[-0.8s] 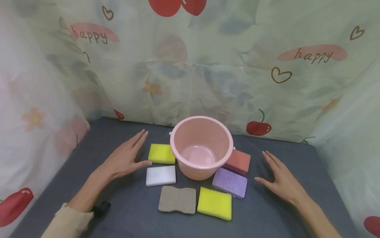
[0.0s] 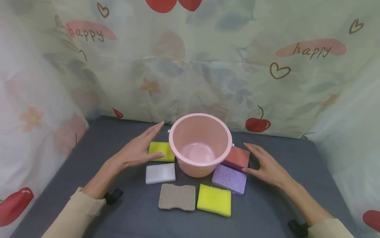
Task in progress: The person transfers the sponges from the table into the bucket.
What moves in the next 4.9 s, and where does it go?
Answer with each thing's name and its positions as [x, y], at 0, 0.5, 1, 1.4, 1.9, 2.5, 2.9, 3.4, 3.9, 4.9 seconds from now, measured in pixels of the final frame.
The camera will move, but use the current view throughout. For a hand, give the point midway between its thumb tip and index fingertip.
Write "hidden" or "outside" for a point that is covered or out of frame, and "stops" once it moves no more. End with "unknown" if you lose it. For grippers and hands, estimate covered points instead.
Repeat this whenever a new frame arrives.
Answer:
red sponge: [237, 158] [237, 158] [236, 157] [241, 153] [249, 149] [254, 141] [254, 134] [236, 129] [217, 129] [197, 137]
left hand: [166, 138] [175, 137] [180, 136] stops
right hand: [241, 155] [234, 155] [231, 154] [236, 151] [246, 146] [252, 140] [249, 132] [234, 129] [217, 128] [197, 135]

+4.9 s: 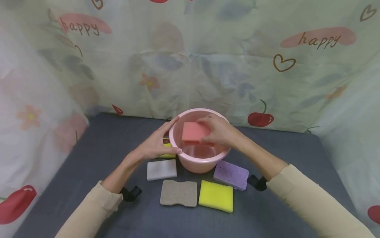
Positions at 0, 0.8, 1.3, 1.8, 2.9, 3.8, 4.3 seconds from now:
red sponge: [198, 134] [199, 146] stops
right hand: [198, 131] [197, 131] [203, 127] [214, 131] [239, 149] [238, 164] [235, 172]

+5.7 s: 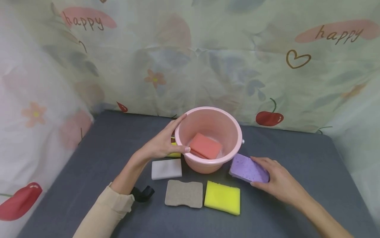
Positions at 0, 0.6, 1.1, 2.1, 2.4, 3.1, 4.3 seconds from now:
purple sponge: [249, 170] [262, 162] [270, 151] [260, 136] [250, 133] [225, 127] [201, 137]
right hand: [249, 168] [262, 162] [269, 153] [259, 137] [250, 134] [226, 128] [203, 138]

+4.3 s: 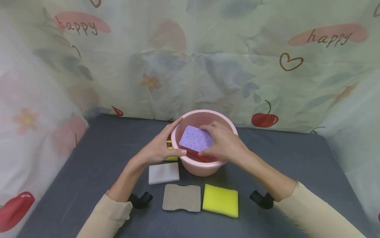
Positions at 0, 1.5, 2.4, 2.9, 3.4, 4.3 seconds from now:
purple sponge: [197, 140] [197, 151] stops
right hand: [199, 140] [207, 146] [224, 174] [226, 186] [224, 196] [219, 199]

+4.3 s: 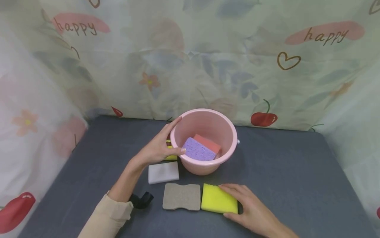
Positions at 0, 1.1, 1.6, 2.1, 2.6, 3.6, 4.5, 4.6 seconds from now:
yellow sponge with green scouring pad: [220, 199] [221, 191] [219, 176] [218, 154] [215, 138] [207, 128] stops
right hand: [219, 197] [222, 191] [221, 178] [220, 156] [217, 140] [209, 130] stops

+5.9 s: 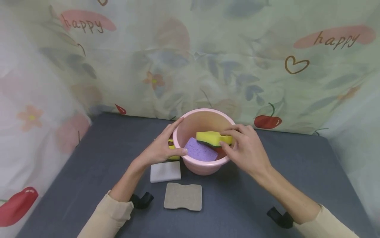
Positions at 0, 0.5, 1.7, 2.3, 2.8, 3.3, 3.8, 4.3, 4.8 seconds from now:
yellow sponge with green scouring pad: [173, 157] [173, 157] [167, 149] [165, 149] [158, 144] [154, 132] [155, 118] [166, 117] [186, 121]
left hand: [186, 132] [174, 130] [166, 146] [167, 147] [158, 144] [153, 131] [151, 120] [160, 118] [179, 122]
right hand: [220, 139] [228, 137] [232, 138] stops

